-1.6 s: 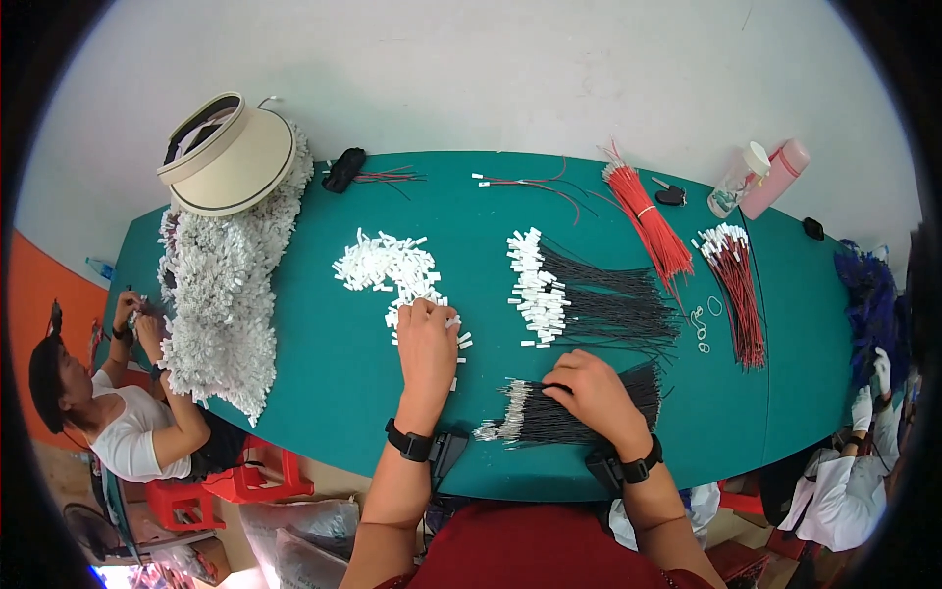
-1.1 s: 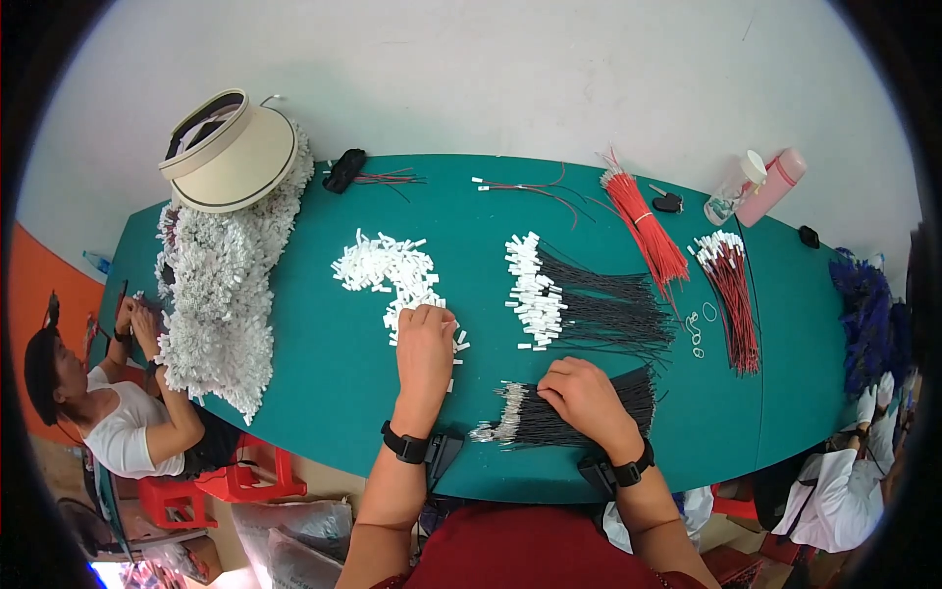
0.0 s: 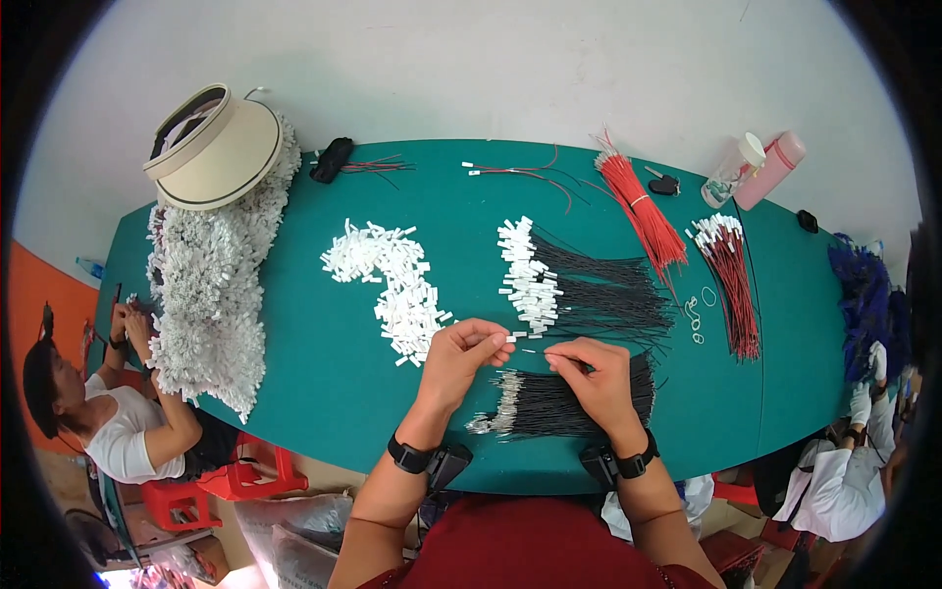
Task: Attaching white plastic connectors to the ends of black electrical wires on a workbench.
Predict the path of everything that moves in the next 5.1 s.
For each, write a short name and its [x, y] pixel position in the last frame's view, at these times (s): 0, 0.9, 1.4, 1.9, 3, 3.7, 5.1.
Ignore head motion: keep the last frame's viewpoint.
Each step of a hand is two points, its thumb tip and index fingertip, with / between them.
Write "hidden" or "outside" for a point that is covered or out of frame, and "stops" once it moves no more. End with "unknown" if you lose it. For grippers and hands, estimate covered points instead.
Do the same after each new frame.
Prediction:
small white plastic connector: [511, 339] [517, 347] [520, 350] [528, 357] [518, 348] hidden hidden
left hand: [501, 336]/[507, 333] [512, 352]/[513, 339] [515, 355]/[515, 346] [520, 362]/[522, 354] [512, 354]/[511, 347] [447, 324]/[446, 317] [502, 336]/[507, 330]
right hand: [551, 357]/[551, 350] [552, 356]/[555, 351] [549, 360]/[552, 356] [546, 360]/[547, 355] [547, 363]/[545, 357] [537, 387]/[539, 377] [555, 359]/[555, 350]

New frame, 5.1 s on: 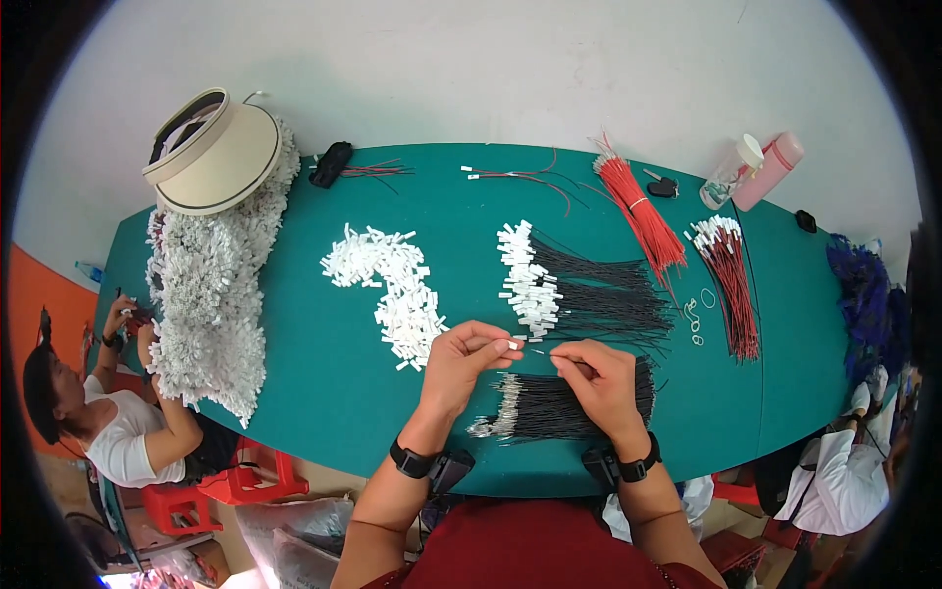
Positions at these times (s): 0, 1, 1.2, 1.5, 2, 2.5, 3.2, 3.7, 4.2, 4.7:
small white plastic connector: [512, 345] [522, 354] [523, 355] [524, 357] [528, 363] [531, 365] hidden hidden hidden hidden
black wire with metal terminal: hidden hidden hidden hidden hidden hidden hidden hidden [565, 384] [578, 369]
left hand: [503, 340]/[508, 333] [516, 355]/[519, 347] [517, 356]/[519, 348] [518, 360]/[521, 353] [521, 364]/[525, 357] [525, 366]/[527, 359] [485, 341]/[483, 329] [453, 344]/[457, 336] [496, 344]/[501, 334] [502, 348]/[508, 339]

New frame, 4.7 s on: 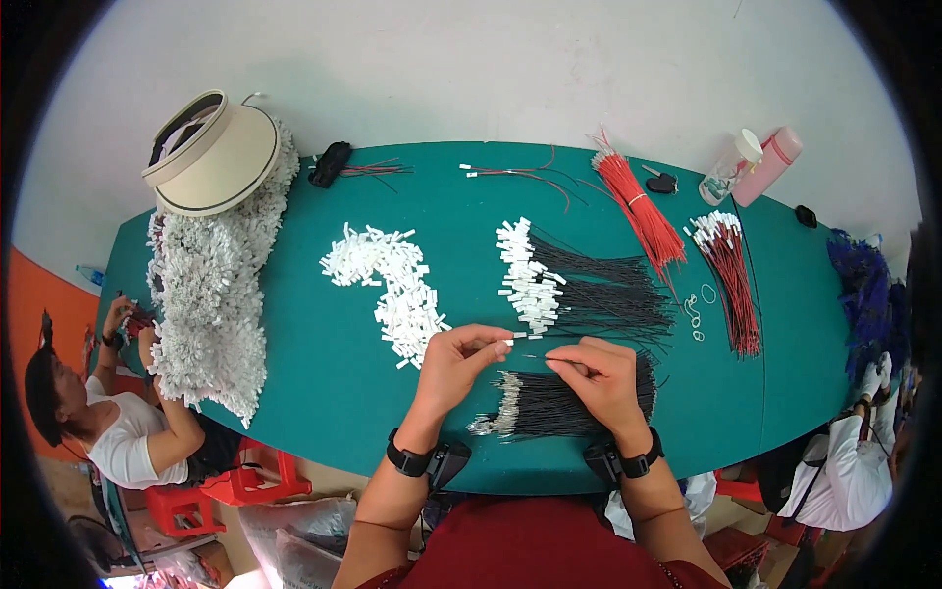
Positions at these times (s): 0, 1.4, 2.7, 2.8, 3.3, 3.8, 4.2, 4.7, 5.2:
small white plastic connector: [508, 342] [519, 355] [526, 358] [532, 342] hidden hidden hidden hidden hidden
small white plastic connector: hidden hidden hidden hidden hidden [493, 333] [515, 348] stops
black wire with metal terminal: hidden hidden hidden hidden hidden [565, 374] [580, 366] stops
left hand: [503, 346]/[508, 336] [515, 358]/[519, 348] [522, 359]/[525, 348] [508, 348]/[508, 337] [439, 316]/[438, 309] [488, 333]/[499, 321] [510, 349]/[519, 337] [515, 351]/[523, 340] [514, 357]/[517, 346]
right hand: [552, 366]/[554, 359] [552, 363]/[552, 356] [551, 362]/[549, 354] [564, 348]/[563, 340] [536, 387]/[539, 379] [539, 378]/[540, 373] [554, 366]/[556, 358] stops

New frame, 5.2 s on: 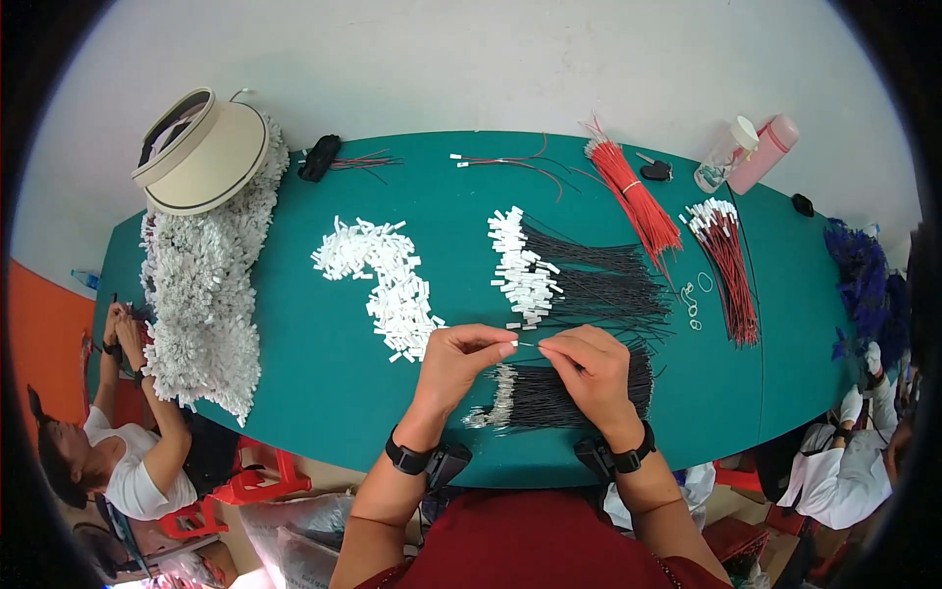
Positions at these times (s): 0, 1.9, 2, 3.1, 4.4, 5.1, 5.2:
small white plastic connector: [514, 343] [520, 350] [520, 349] [514, 324] hidden hidden hidden
black wire with metal terminal: [573, 359] [571, 365] [571, 365] [573, 323] hidden hidden hidden
left hand: [508, 348]/[511, 337] [511, 354]/[515, 347] [511, 354]/[515, 347] [494, 339]/[493, 322] [488, 325]/[494, 316] [495, 326]/[500, 318] [500, 328]/[504, 319]
right hand: [546, 352]/[546, 345] [541, 355]/[543, 351] [541, 356]/[543, 351] [576, 329]/[577, 318] [543, 360]/[548, 357] [549, 346]/[548, 337] [549, 349]/[548, 339]

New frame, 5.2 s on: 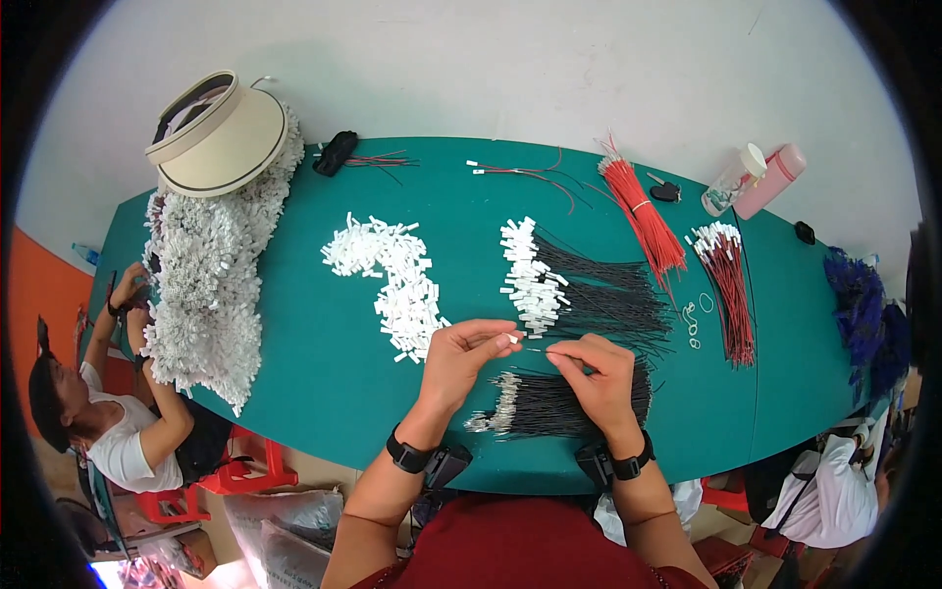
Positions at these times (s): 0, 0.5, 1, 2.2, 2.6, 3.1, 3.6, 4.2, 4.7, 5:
small white plastic connector: [512, 339] [521, 347] [523, 350] [529, 357] [532, 358] [536, 336] hidden hidden hidden hidden
black wire with metal terminal: [580, 362] [578, 366] [579, 366] [573, 369] [574, 370] [587, 339] hidden hidden hidden hidden
small white plastic connector: hidden hidden hidden hidden hidden hidden hidden hidden [502, 327] [516, 341]
black wire with metal terminal: hidden hidden hidden hidden hidden hidden hidden hidden [572, 376] [589, 365]
left hand: [507, 335]/[511, 326] [515, 346]/[517, 338] [519, 352]/[518, 345] [523, 359]/[524, 354] [527, 361]/[527, 353] [443, 339]/[428, 318] [454, 356]/[433, 334] [470, 364]/[467, 349] [496, 328]/[500, 323] [505, 335]/[514, 331]
right hand: [554, 358]/[554, 348] [551, 358]/[552, 350] [552, 357]/[556, 354] [546, 361]/[549, 358] [544, 362]/[546, 358] [577, 340]/[579, 321] [539, 386]/[545, 374] [539, 386]/[543, 380] [541, 382]/[541, 376] [562, 359]/[560, 352]

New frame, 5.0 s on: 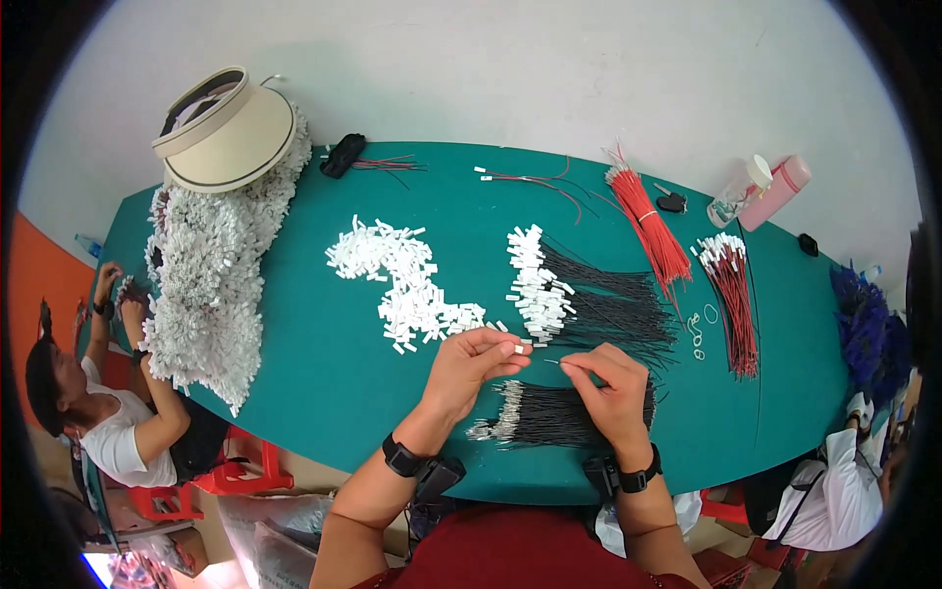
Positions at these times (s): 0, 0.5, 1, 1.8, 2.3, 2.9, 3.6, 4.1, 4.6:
small white plastic connector: [518, 349] [520, 352] [525, 360] [527, 365] [527, 368] [532, 370] [525, 341] stops
black wire with metal terminal: [592, 374] [587, 377] [588, 379] [586, 384] [582, 385] [579, 385] [569, 347] hidden hidden
left hand: [508, 342]/[517, 339] [520, 358]/[527, 352] [519, 361]/[523, 354] [520, 365]/[524, 359] [520, 369]/[522, 362] [525, 369]/[527, 364] [504, 354]/[502, 340] [501, 339]/[493, 320] [511, 347]/[513, 337]
right hand: [565, 367]/[563, 360] [565, 365]/[563, 356] [563, 367]/[564, 361] [558, 373]/[560, 372] [555, 374]/[557, 371] [551, 374]/[553, 369] [571, 358]/[577, 349] [537, 398]/[542, 391] [540, 390]/[541, 386]

